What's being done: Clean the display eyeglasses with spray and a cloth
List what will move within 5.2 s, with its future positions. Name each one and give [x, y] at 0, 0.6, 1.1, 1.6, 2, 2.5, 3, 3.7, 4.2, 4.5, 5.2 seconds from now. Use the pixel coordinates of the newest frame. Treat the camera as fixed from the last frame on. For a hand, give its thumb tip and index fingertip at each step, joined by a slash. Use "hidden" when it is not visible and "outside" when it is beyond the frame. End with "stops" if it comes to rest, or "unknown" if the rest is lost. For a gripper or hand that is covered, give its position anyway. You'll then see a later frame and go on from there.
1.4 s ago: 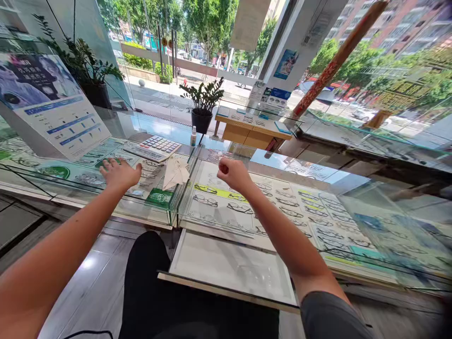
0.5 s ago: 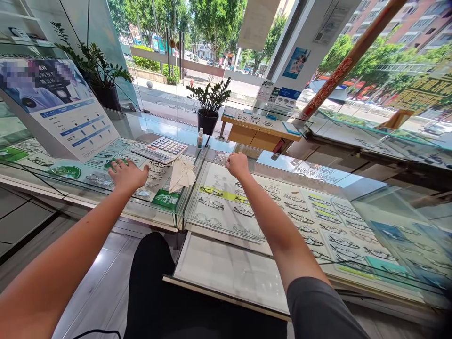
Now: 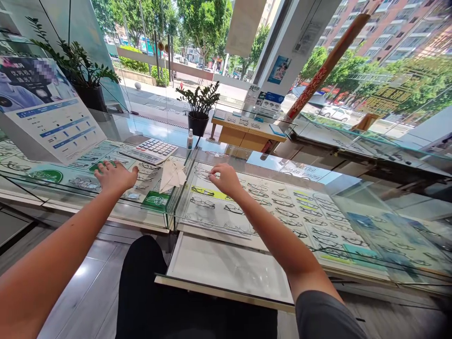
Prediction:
thin metal-rimmed eyeglasses: [207, 175] [191, 257] [201, 201] [207, 176] [202, 180] stops
right hand: [211, 176]/[208, 179] [197, 257]/[194, 259] [207, 203]/[202, 203] [210, 178]/[208, 179] [205, 182]/[203, 183] [204, 182]/[204, 184] [204, 180]/[204, 180] [205, 183]/[203, 185] [204, 184]/[202, 187] [204, 184]/[202, 186] [204, 178]/[203, 178]

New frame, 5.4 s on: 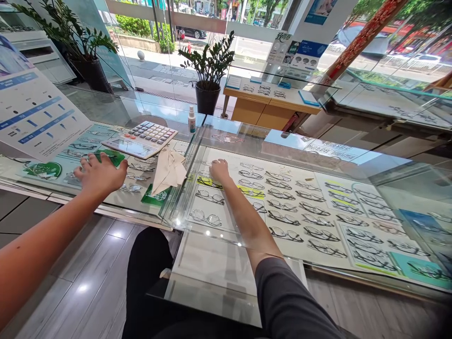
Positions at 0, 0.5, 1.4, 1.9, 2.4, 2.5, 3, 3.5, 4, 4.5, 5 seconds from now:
pink-rimmed eyeglasses: [223, 138] [223, 138] [223, 138] [223, 138] [226, 140] [226, 139] [198, 179] [183, 297] [209, 196] [217, 163] [214, 159]
right hand: [210, 167]/[210, 166] [205, 167]/[204, 166] [195, 262]/[188, 267] [219, 164]/[219, 160] [221, 145]/[224, 140] [221, 144]/[224, 139] [194, 198]/[192, 172] outside/[193, 289] [202, 206]/[213, 188] [212, 162]/[215, 159] [210, 154]/[216, 151]

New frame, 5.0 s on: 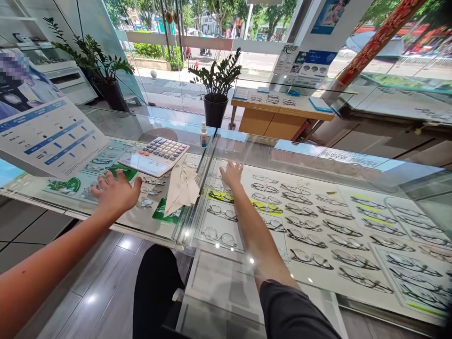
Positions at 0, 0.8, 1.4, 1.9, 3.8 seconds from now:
right hand: [221, 166]/[227, 162] [222, 168]/[224, 168] [222, 167]/[223, 171] [216, 172]/[212, 169] [308, 327]/[298, 318]

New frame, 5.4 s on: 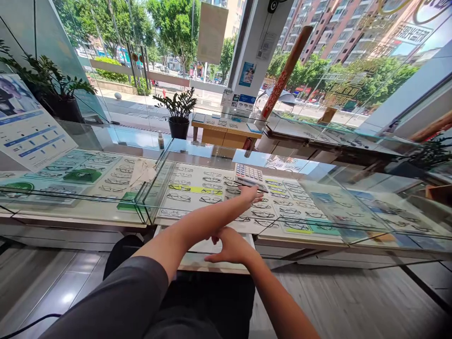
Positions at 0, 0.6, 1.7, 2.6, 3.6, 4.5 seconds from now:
beige cleaning cloth: [143, 171] [143, 171] [143, 171] [143, 171] [143, 171] [178, 163]
empty white drawer: [205, 252] [199, 235] stops
left hand: [261, 184]/[247, 184] [195, 217]/[193, 222] [77, 183]/[66, 174] [79, 182]/[70, 174] [84, 184]/[81, 173] [98, 227]/[93, 227]
right hand: [205, 263]/[207, 243] [206, 225]/[206, 200] [209, 218]/[214, 193] [214, 215]/[218, 196] [192, 193]/[199, 176] [183, 170]/[185, 167]

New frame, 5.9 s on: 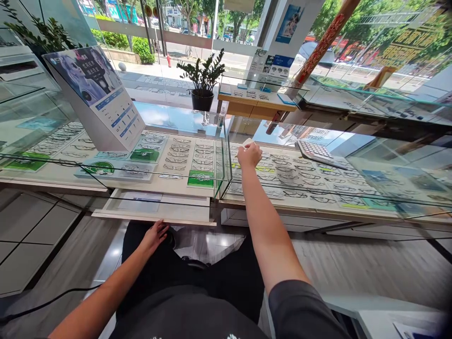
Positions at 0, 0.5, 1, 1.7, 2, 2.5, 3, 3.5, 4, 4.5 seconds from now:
white drawer with leaflet: [158, 209] [155, 221] [159, 218] stops
thin dark-framed eyeglasses: [201, 178] [201, 178] [201, 178] [201, 178] [201, 178] [202, 175] [202, 173] [196, 185] [194, 201] [200, 155]
left hand: [164, 220]/[163, 222] [158, 250]/[157, 249] [199, 232]/[190, 244] [199, 177]/[199, 174] [202, 180]/[200, 176] [204, 178]/[200, 175] [204, 175]/[200, 174] [196, 191]/[195, 190] [197, 203]/[194, 200] [205, 157]/[201, 157]

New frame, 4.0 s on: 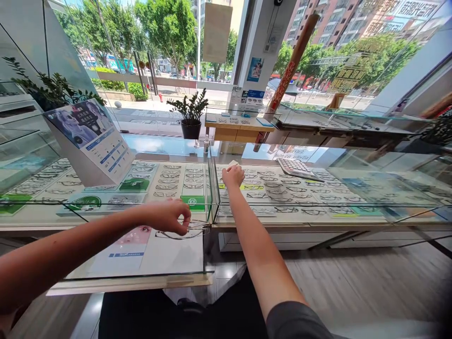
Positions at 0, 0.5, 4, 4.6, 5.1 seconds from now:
thin dark-framed eyeglasses: [180, 231] [187, 182] [194, 177] stops
thin wire-framed eyeglasses: [194, 189] [194, 189] [190, 200] [192, 226] [197, 168]
left hand: [185, 232]/[182, 229] [192, 183]/[188, 183] [184, 212]/[191, 205] [180, 226]/[188, 222] [195, 170]/[198, 165]

